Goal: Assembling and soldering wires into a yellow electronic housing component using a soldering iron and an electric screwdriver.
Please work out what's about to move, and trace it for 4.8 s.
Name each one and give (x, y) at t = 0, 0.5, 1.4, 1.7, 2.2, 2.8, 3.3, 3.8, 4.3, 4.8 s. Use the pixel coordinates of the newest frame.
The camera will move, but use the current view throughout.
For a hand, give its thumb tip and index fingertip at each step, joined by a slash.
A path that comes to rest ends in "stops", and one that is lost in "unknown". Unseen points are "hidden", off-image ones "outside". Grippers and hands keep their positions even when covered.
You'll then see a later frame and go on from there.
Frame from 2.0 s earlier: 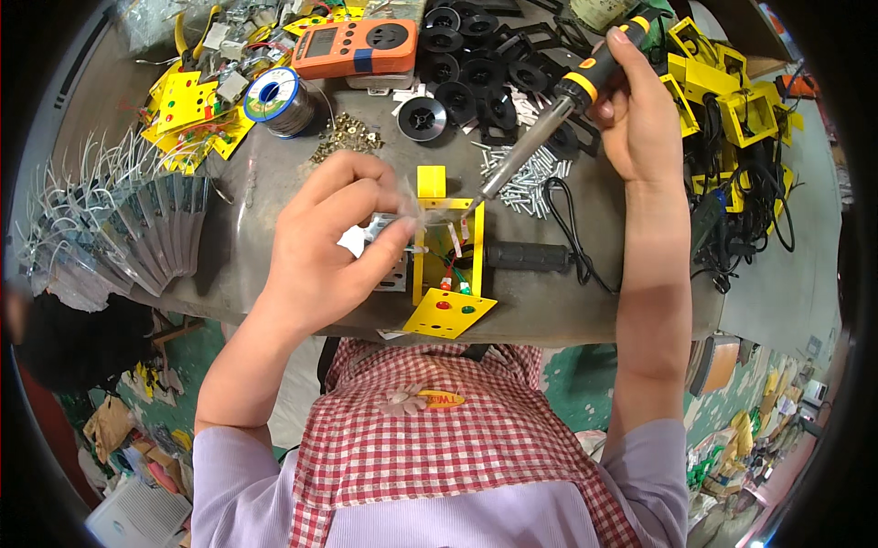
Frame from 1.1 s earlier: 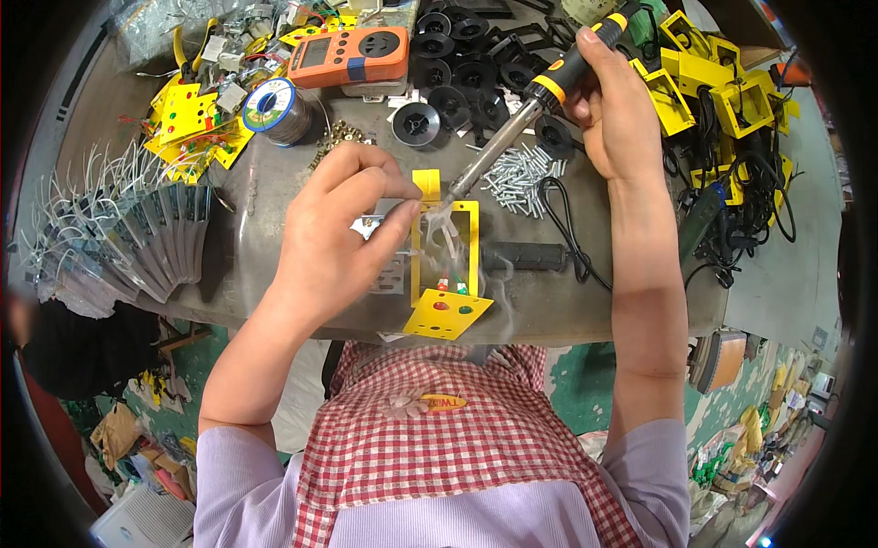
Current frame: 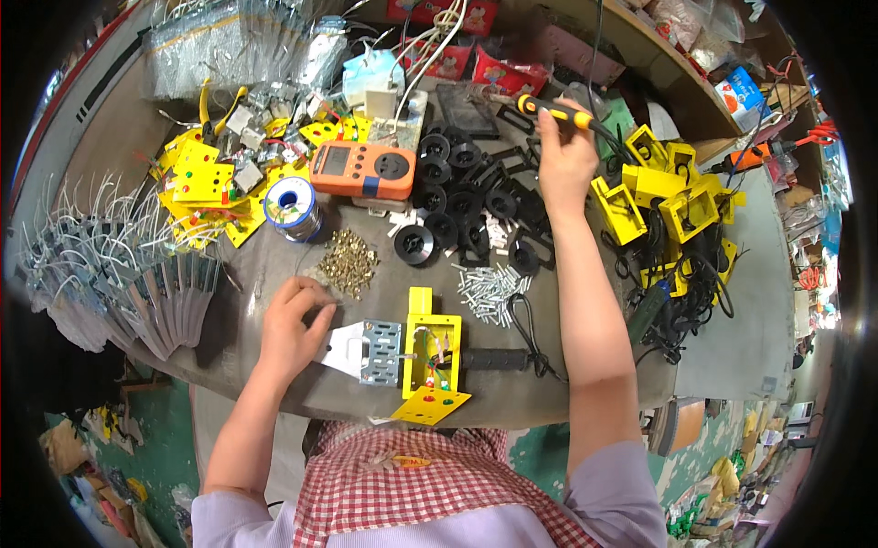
black and yellow soldering iron: (560, 112) (517, 129) stops
white-sleeved wire leads: (439, 349) (439, 349) (428, 346) (429, 345) (429, 337) (427, 338) (429, 337) (433, 336) (458, 337) (458, 332)
left hand: (329, 311)/(325, 304) (383, 336)/(382, 304) (421, 341)/(418, 330) (423, 339)/(421, 332) (414, 340)/(411, 333) (414, 345)/(420, 334) (412, 345)/(422, 331) (418, 343)/(423, 329) (453, 341)/(442, 328) (457, 344)/(445, 335)
right hand: (543, 112)/(556, 103) (471, 348)/(469, 339) (445, 350)/(444, 340) (436, 357)/(439, 347) (441, 344)/(441, 335) (439, 344)/(439, 331) (436, 340)/(438, 337) (442, 339)/(443, 338) (476, 344)/(473, 336) (478, 332)/(481, 326)

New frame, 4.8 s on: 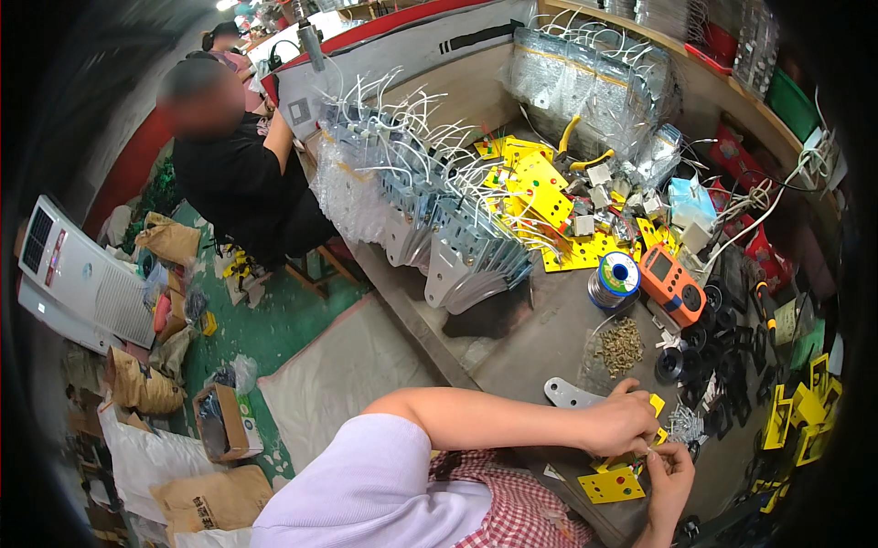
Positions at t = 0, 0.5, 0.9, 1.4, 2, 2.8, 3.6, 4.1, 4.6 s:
white-sleeved wire leads: (648, 445) (644, 444) (642, 443) (638, 441) (633, 443) (642, 445) (641, 433) (639, 433) (630, 441)
left hand: (636, 454)/(636, 442) (639, 446)/(641, 437) (643, 455)/(643, 448) (629, 442)/(639, 430) (629, 434)/(631, 430) (644, 436)/(657, 425) (642, 428)/(648, 417) (641, 420)/(640, 409) (595, 434)/(612, 413)
right hand: (650, 455)/(655, 452) (655, 448)/(656, 448) (655, 460)/(655, 463) (639, 448)/(637, 446) (631, 448)/(631, 444) (633, 458)/(639, 451) (634, 453)/(638, 447) (639, 448)/(640, 444) (605, 490)/(622, 478)

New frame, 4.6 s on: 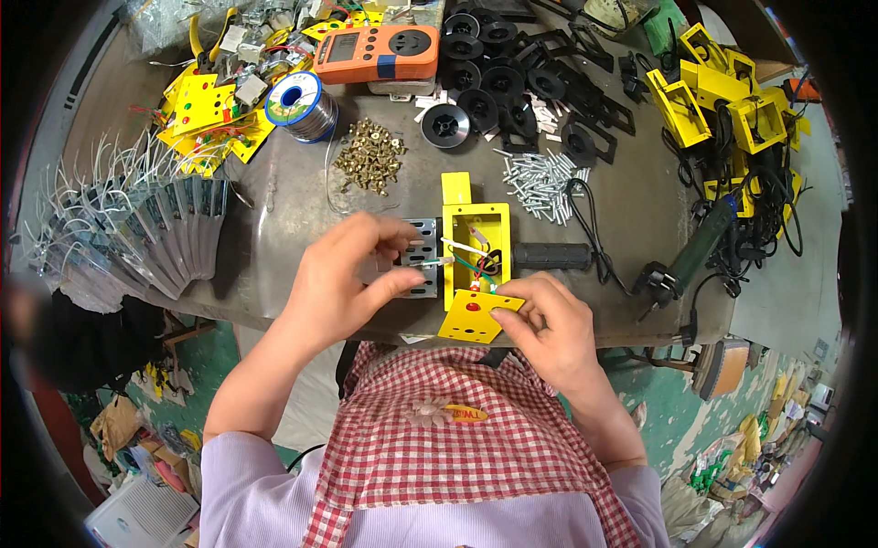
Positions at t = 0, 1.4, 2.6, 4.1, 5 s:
yellow cover plate with red and green lights: (477, 316) (472, 331) (407, 224) (417, 209) (376, 235)
white-sleeved wire leads: (466, 248) (479, 264) (478, 217) (471, 222) (471, 222)
left hand: (412, 272)/(408, 236) (472, 275)/(472, 253) (423, 303)/(438, 286) (435, 269)/(425, 255) (270, 44)/(274, 40)
right hand: (496, 315)/(504, 290) (474, 262)/(477, 243) (473, 246)/(474, 231) (467, 275)/(489, 244) (526, 216)/(531, 207)

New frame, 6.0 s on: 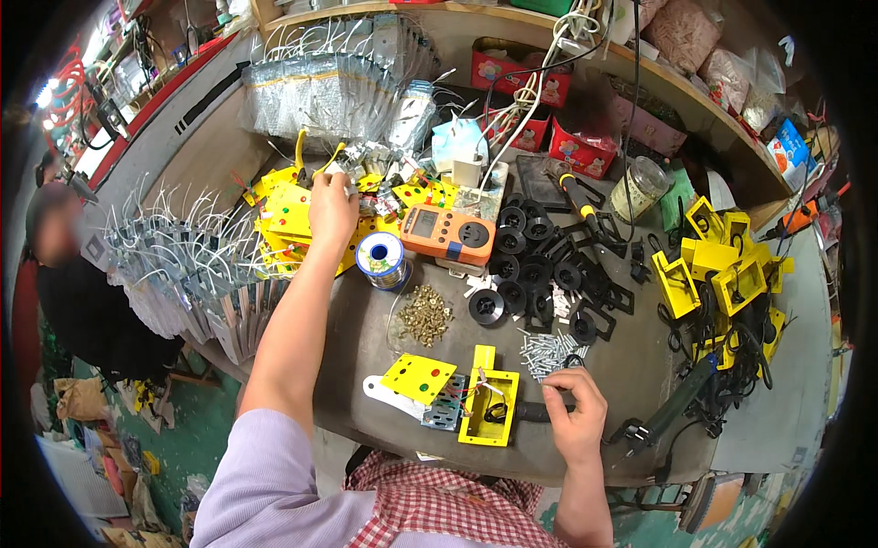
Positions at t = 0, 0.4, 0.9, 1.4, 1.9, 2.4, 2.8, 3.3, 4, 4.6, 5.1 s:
white and metal thermostat with thin probe: (351, 188) (342, 214) (492, 415) (532, 490) (578, 498) hidden hidden hidden hidden hidden hidden
left hand: (354, 197)/(347, 182) (353, 208)/(342, 199) (452, 412)/(471, 389) (409, 463)/(439, 456) (483, 420)/(511, 403) (489, 373)/(501, 362) (485, 376)/(494, 363) (492, 374)/(496, 359) (489, 374)/(494, 357) (432, 461)/(460, 442) (449, 442)/(476, 426)
right hand: (544, 389)/(550, 383) (552, 368)/(557, 361) (479, 376)/(460, 351) (523, 490)/(502, 467) (573, 475)/(559, 459) (576, 461)/(567, 440) (573, 443)/(562, 422) (561, 428)/(545, 415) (543, 425)/(526, 412) (506, 432)/(494, 413) (485, 420)/(488, 413)

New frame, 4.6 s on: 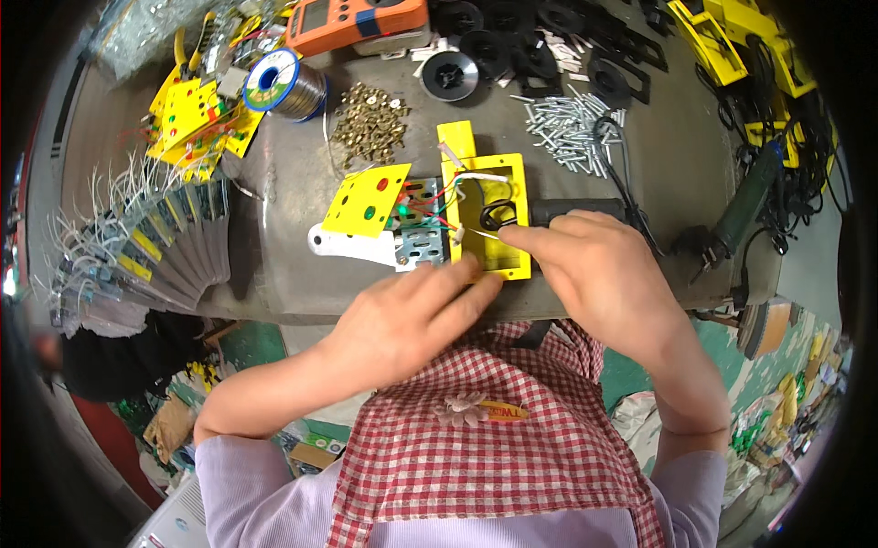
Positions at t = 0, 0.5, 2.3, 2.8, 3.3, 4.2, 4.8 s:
strand of solder wire: (327, 140) (327, 140) (327, 140) (327, 140) (327, 140) (355, 142) (434, 234)
white and metal thermostat with thin probe: hidden hidden (560, 259) (522, 238) (502, 249) (508, 245) (508, 245)
left hand: (456, 326)/(484, 292) (470, 294)/(500, 262) (469, 288)/(502, 239) (494, 292)/(480, 251) (476, 287)/(475, 270) (371, 147)/(365, 141) (405, 249)/(403, 231)
right hand: (546, 261)/(520, 235) (510, 249)/(511, 237) (572, 282)/(557, 232) (545, 258)/(523, 218) (537, 277)/(504, 236) (573, 214)/(561, 172) outside

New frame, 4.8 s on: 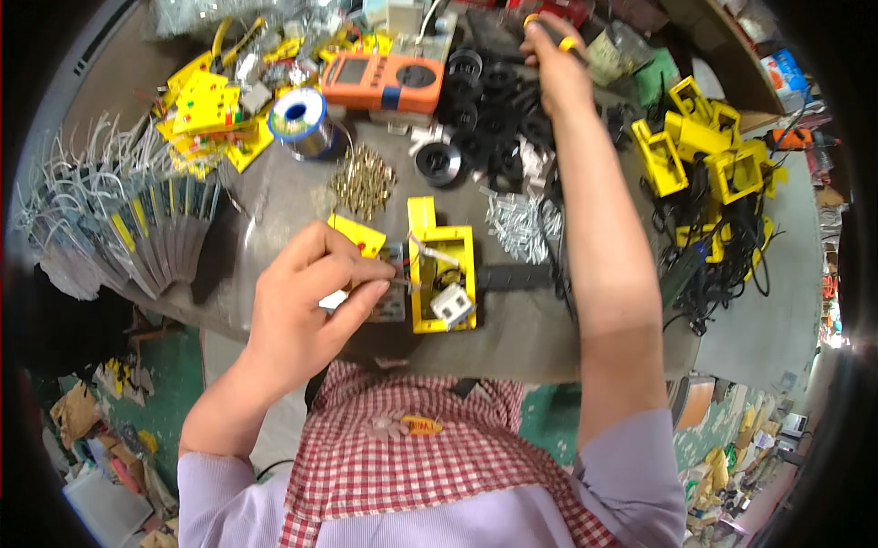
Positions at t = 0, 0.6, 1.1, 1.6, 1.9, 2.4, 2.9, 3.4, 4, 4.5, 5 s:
black and yellow soldering iron: (565, 42) (536, 220) (518, 211) (501, 191) (500, 191) (500, 194) (506, 196) (512, 198) (537, 192) stops
strand of solder wire: (401, 281) (423, 297) (426, 295) (426, 296) (309, 204) hidden hidden hidden hidden hidden hidden
left hand: (373, 290)/(377, 274) (403, 300)/(402, 285) (405, 300)/(407, 285) (412, 302)/(414, 287) (344, 280)/(329, 270) (407, 298)/(407, 287) (410, 290)/(414, 292) (418, 292)/(422, 293) stops
right hand: (527, 23)/(536, 20) (587, 166)/(562, 178) (557, 153)/(535, 169) (523, 136)/(507, 152) (520, 137)/(503, 153) (524, 139)/(504, 154) (528, 139)/(507, 151) (534, 143)/(513, 154) (563, 143)/(543, 159) (560, 151)/(539, 167) (559, 152)/(539, 166)

